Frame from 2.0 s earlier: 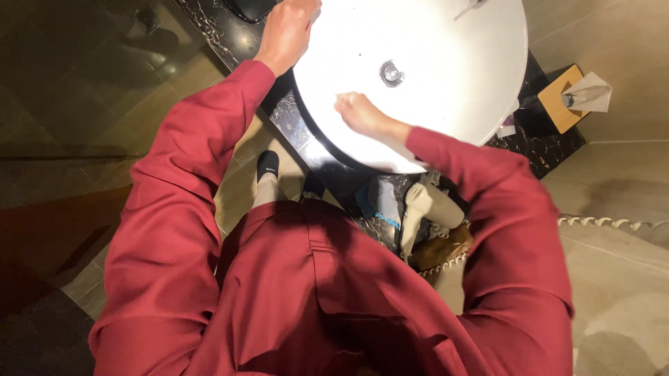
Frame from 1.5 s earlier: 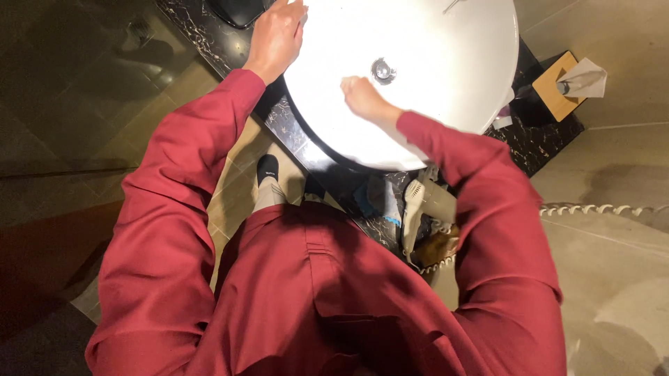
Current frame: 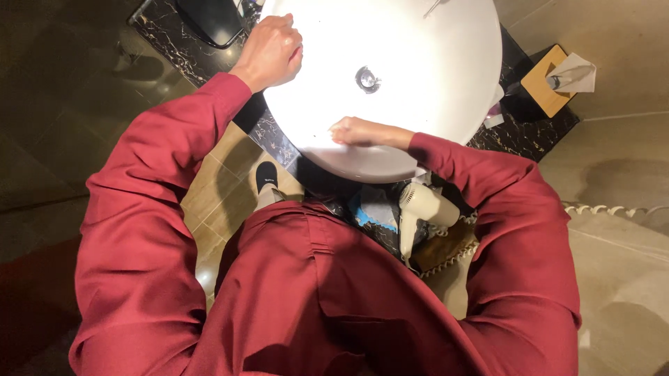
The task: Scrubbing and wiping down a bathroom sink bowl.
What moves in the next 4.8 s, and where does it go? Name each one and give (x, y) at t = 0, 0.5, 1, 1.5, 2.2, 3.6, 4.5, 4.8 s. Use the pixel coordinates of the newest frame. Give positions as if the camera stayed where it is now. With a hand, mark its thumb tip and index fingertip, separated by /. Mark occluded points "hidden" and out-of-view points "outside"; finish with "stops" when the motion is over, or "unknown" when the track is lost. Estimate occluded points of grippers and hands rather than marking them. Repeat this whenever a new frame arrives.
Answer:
white toothbrush: (330, 132) (326, 142) (311, 154) (332, 136) (269, 138) hidden (358, 132) (368, 149)
left hand: (297, 49)/(290, 52) (320, 65)/(310, 68) (334, 80)/(326, 78) (301, 86)/(299, 92) (284, 96)/(285, 106) (280, 103)/(282, 113) (355, 127)/(364, 128) (346, 132)/(353, 128)
right hand: (330, 135)/(342, 140) (328, 141)/(338, 148) (321, 155)/(317, 156) (327, 147)/(330, 146) (279, 141)/(282, 144) (356, 120)/(357, 126) (361, 137)/(357, 140) (369, 152)/(376, 153)

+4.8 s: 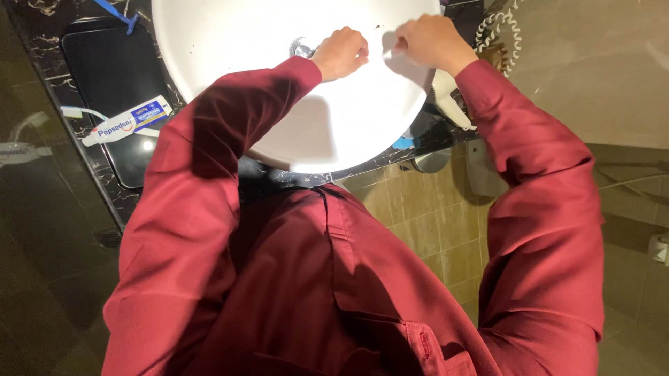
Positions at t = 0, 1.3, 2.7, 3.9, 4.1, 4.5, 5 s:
white toothbrush: (393, 50) outside outside (387, 15) (370, 39) (361, 34) (353, 16)
left hand: (363, 60)/(364, 51) (348, 67)/(367, 40) (336, 89)/(360, 47) (317, 84)/(335, 68) (304, 78)/(323, 60) (300, 78)/(319, 58) (285, 58)/(296, 31)
right hand: (397, 51)/(402, 45) outside (415, 1)/outside (397, 22)/(403, 21) (374, 47)/(385, 41) (373, 22)/(379, 28) (357, 9)/(371, 8)

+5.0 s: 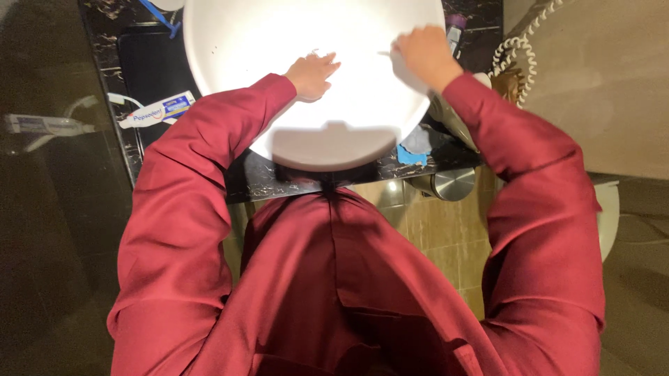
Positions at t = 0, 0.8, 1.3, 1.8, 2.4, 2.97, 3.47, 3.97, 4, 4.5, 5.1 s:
white toothbrush: (391, 52) (390, 60) (382, 64) (382, 65) (384, 61) (394, 57) outside outside outside outside outside
left hand: (324, 84)/(337, 61) (345, 43)/(339, 6) (341, 22)/outside (339, 60)/(350, 24) (365, 14)/outside outside outside outside outside outside outside
right hand: (396, 46)/(408, 46) (400, 57)/(413, 63) (391, 59)/(403, 65) (393, 54)/(406, 65) (398, 54)/(409, 60) (409, 47)/(419, 53) outside outside outside outside outside

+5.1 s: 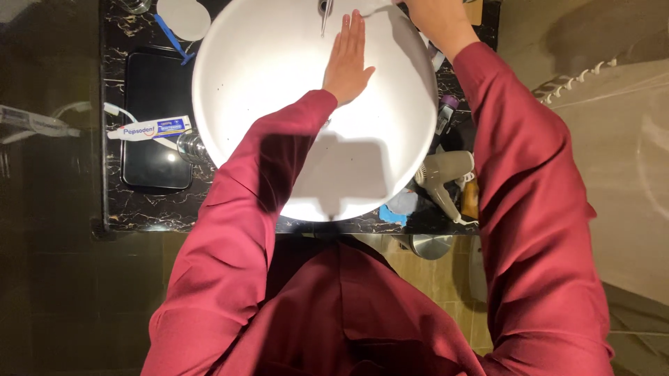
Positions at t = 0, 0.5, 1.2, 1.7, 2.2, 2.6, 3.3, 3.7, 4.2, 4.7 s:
white toothbrush: (387, 7) (406, 76) (402, 69) (411, 80) (404, 39) (412, 75) (401, 92) (369, 68) (364, 73) (405, 121)
left hand: (373, 65)/(362, 19) (382, 35)/outside (334, 53)/(316, 19) (386, 93)/(396, 60) (389, 66)/(378, 28) (391, 74)/(390, 35) (354, 140)/(363, 111) (285, 93)/(294, 63) (311, 133)/(315, 103) (387, 84)/(381, 51)
right hand: (418, 5)/(412, 7) (418, 65)/(432, 62) (413, 57)/(429, 53) (421, 64)/(436, 57) (414, 29)/(428, 27) (429, 61)/(437, 57) (415, 81)/(428, 73) (383, 62)/(386, 63) (375, 66)/(376, 66) (414, 116)/(429, 107)

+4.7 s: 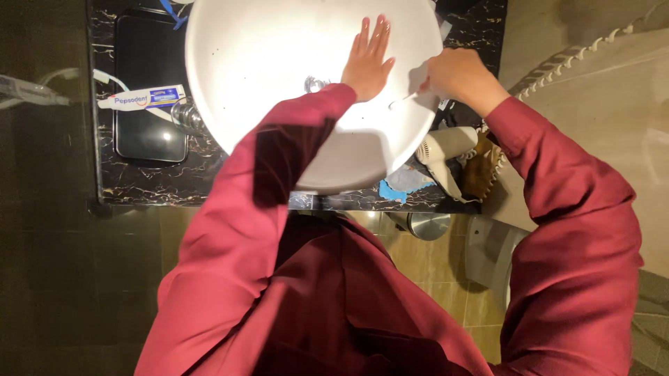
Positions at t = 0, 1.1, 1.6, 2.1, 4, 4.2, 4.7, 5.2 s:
white toothbrush: (412, 96) (414, 89) (429, 91) hidden (404, 33) (385, 87) (402, 84) (390, 62)
left hand: (393, 56)/(387, 19) (389, 113)/(389, 77) (398, 131)/(401, 111) (396, 95)/(400, 59) (319, 53)/(327, 19) (340, 116)/(336, 88) (365, 108)/(372, 81) (309, 132)/(316, 108)
right hand: (422, 91)/(437, 81) (425, 79)/(439, 70) (443, 77)/(455, 72) unknown

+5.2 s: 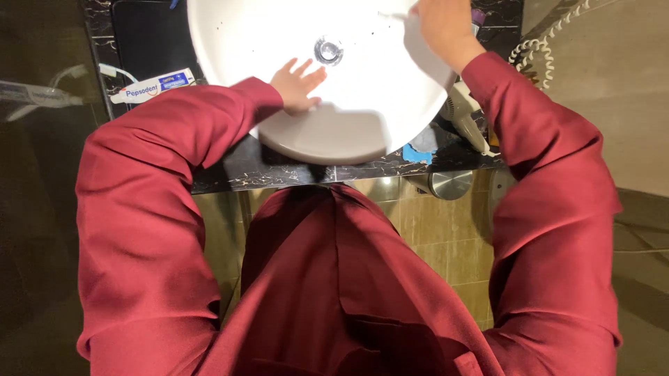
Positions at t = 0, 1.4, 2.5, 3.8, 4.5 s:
white toothbrush: (403, 14) hidden (307, 39) outside outside
left hand: (320, 103)/(326, 76) (363, 29)/outside outside unknown

